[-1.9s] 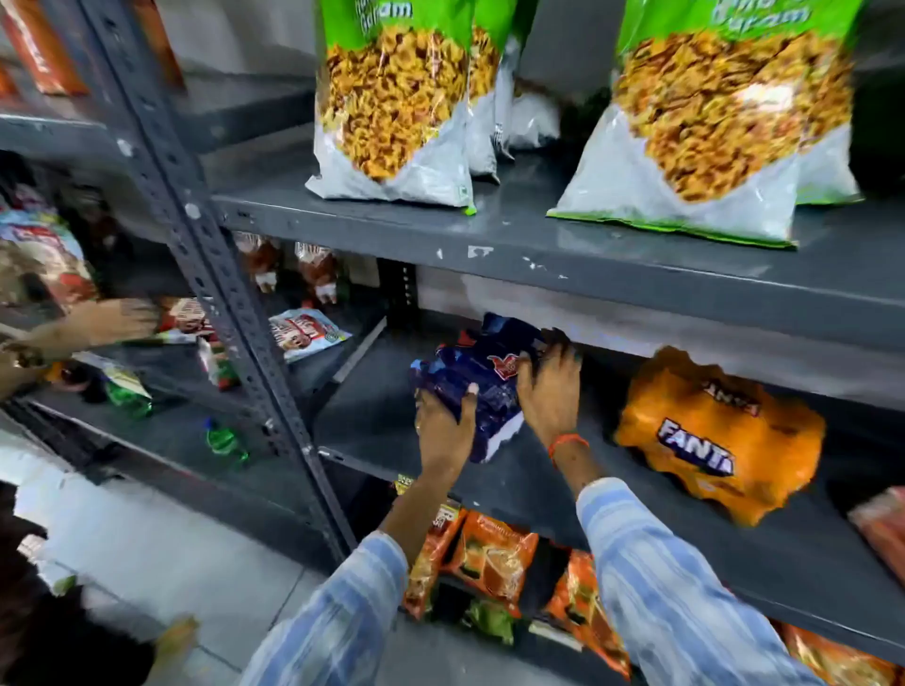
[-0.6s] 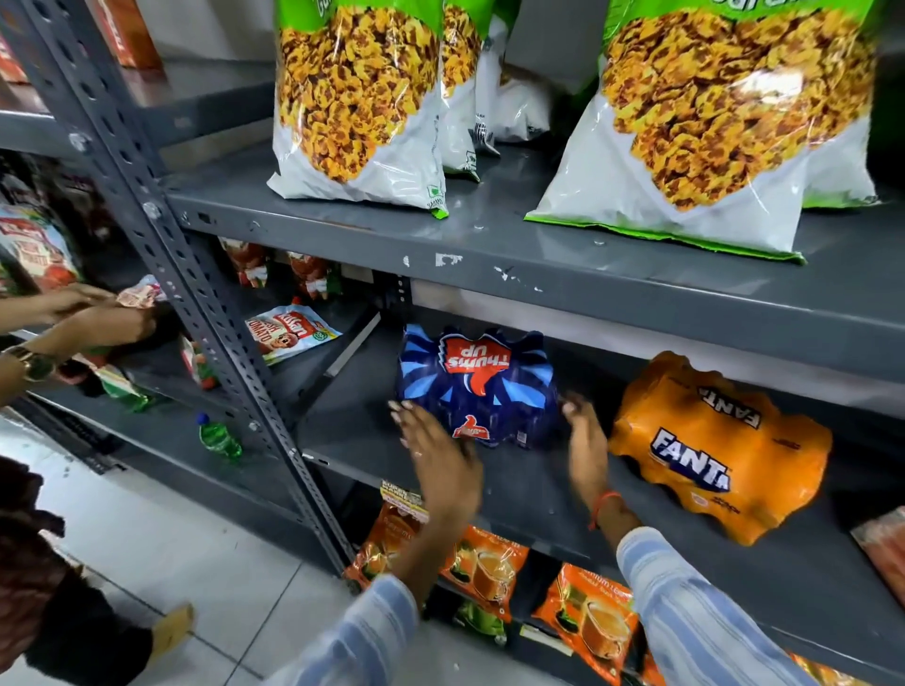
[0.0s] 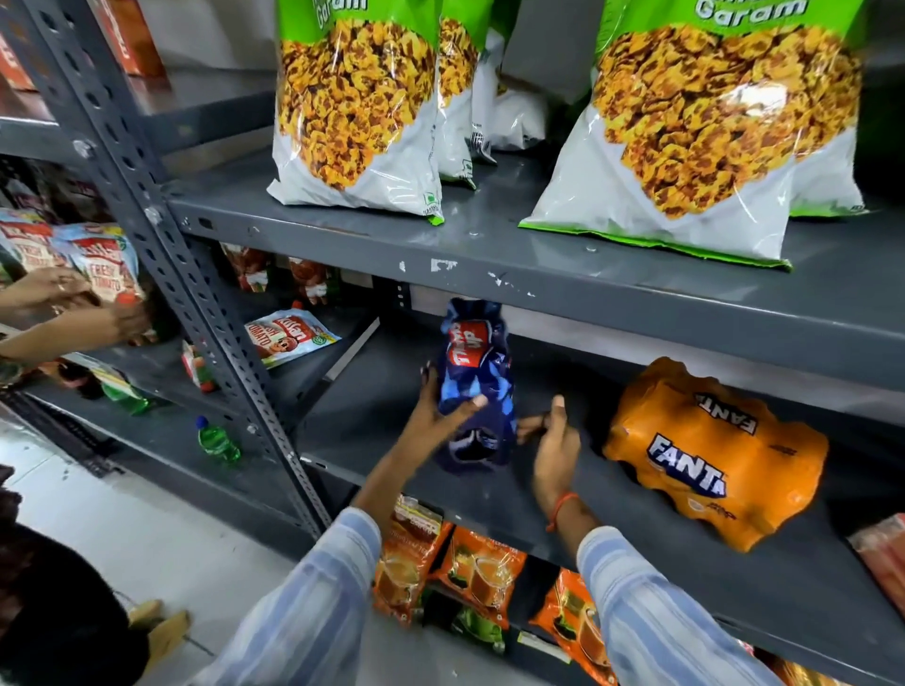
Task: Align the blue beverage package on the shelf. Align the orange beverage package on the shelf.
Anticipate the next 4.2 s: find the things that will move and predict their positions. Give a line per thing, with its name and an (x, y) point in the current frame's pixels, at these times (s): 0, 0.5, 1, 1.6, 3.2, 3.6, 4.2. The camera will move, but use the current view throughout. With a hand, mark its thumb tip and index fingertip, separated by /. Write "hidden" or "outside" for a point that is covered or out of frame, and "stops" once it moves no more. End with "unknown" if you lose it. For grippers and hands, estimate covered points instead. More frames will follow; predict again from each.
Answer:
blue Thums Up bottle pack: (475, 382) (467, 370) (430, 402) (413, 415) (446, 430) stops
orange Fanta bottle pack: (714, 450) (714, 450) (714, 450) (714, 450) hidden (694, 455) (701, 453)
left hand: (476, 406)/(447, 372) (463, 413)/(395, 374) (374, 417)/(368, 394) (358, 425)/(346, 399) unknown
right hand: (552, 402)/(511, 430) (524, 392)/(508, 390) (510, 377)/(494, 385) (495, 399)/(469, 405) unknown

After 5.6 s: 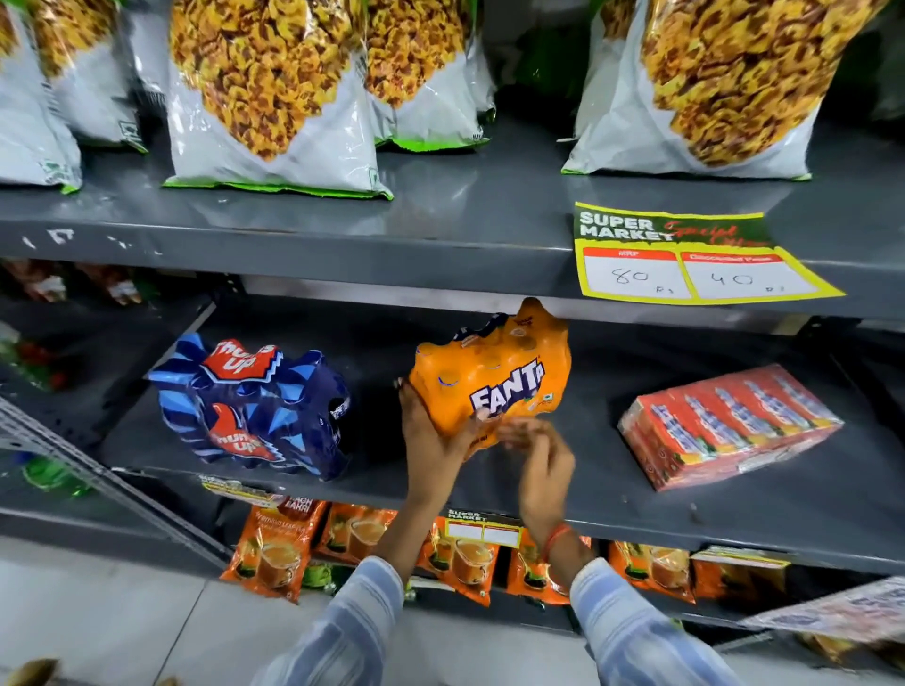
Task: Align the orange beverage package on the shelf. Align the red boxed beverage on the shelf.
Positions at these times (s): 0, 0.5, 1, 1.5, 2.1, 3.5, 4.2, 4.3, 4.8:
orange Fanta bottle pack: (491, 379) (482, 413) (465, 431) (450, 429) stops
left hand: (481, 409)/(412, 376) (433, 430)/(395, 387) (399, 449)/(382, 408) (412, 417)/(352, 370) (707, 437)/(653, 419) (675, 413)/(655, 448) (705, 472)/(643, 443) (707, 473)/(646, 446) (696, 463)/(623, 426)
right hand: (541, 427)/(519, 421) (568, 422)/(543, 436) (557, 425)/(539, 422) (559, 402)/(557, 385) (762, 419)/(802, 396) (831, 378)/(818, 400) (831, 395)/(808, 393) (830, 393)/(805, 393) (840, 399)/(855, 388)

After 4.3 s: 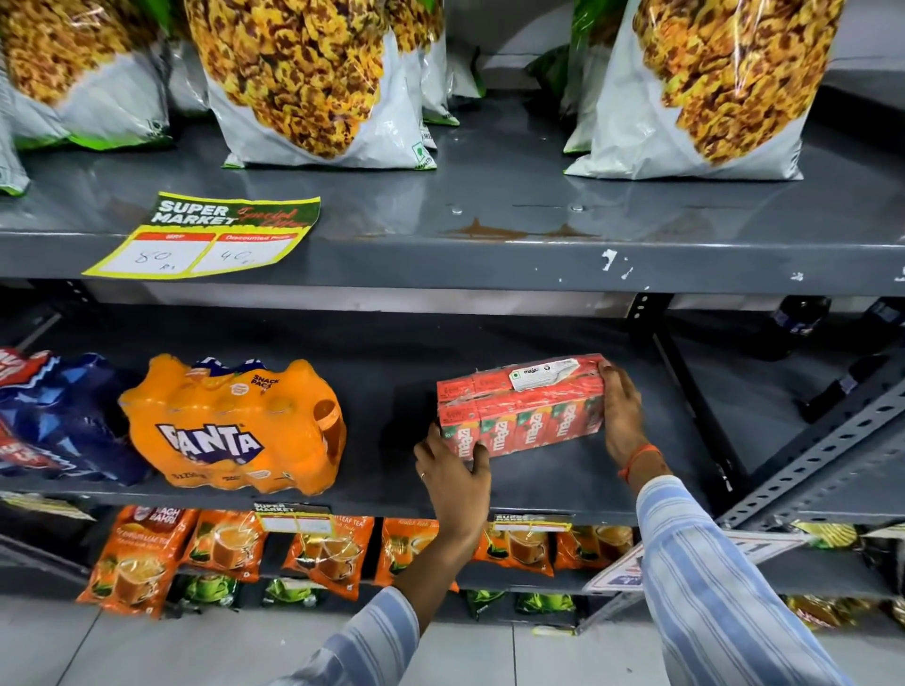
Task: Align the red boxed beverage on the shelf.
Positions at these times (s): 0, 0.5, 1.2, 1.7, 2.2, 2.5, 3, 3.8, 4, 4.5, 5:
red Maaza juice carton pack: (520, 406) (520, 402) (510, 410) (505, 412) (473, 393) (463, 421) (468, 430) (466, 406) (456, 411) (452, 435) (481, 438)
left hand: (481, 446)/(437, 425) (474, 437)/(421, 408) (499, 439)/(466, 409) (491, 456)/(476, 403) (413, 421)/(394, 397) (381, 444)/(371, 426) (478, 434)/(442, 399) (400, 434)/(383, 397) (405, 476)/(355, 445) (356, 473)/(331, 439) (378, 469)/(373, 460)
right hand: (604, 365)/(591, 367) (604, 369)/(626, 359) (611, 415)/(593, 423) (518, 475)/(493, 486) (544, 354)/(536, 356) (543, 402)/(540, 399) (539, 461)/(522, 470) (531, 393)/(543, 380) (521, 388)/(516, 391) (512, 436)/(519, 437) (554, 437)/(555, 433)

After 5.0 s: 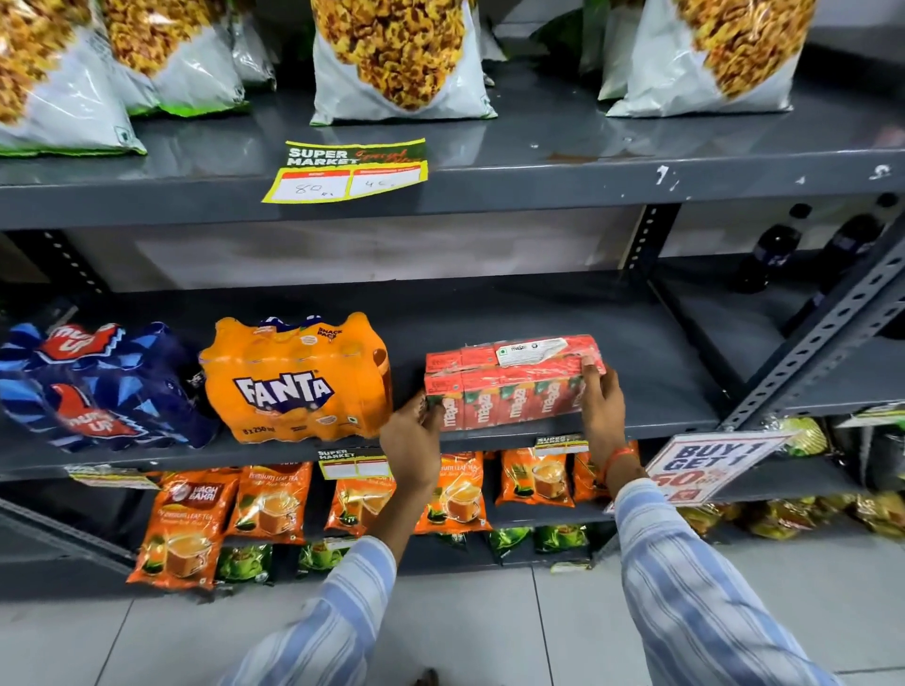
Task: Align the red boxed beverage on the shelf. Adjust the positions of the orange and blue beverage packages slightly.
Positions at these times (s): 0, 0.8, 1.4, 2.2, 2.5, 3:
orange Fanta bottle pack: (297, 378) (297, 378) (301, 376) (343, 376) stops
red Maaza juice carton pack: (512, 382) (536, 385) (558, 386) stops
left hand: (441, 402)/(434, 396) (464, 393)/(427, 362) (274, 393)/(209, 381) (243, 370)/(169, 352) (63, 375)/outside (40, 379)/(32, 382)
right hand: (588, 361)/(584, 363) (588, 367)/(634, 356) (341, 378)/(374, 352) (281, 364)/(318, 318) (207, 362)/(233, 325) (144, 385)/(166, 344)

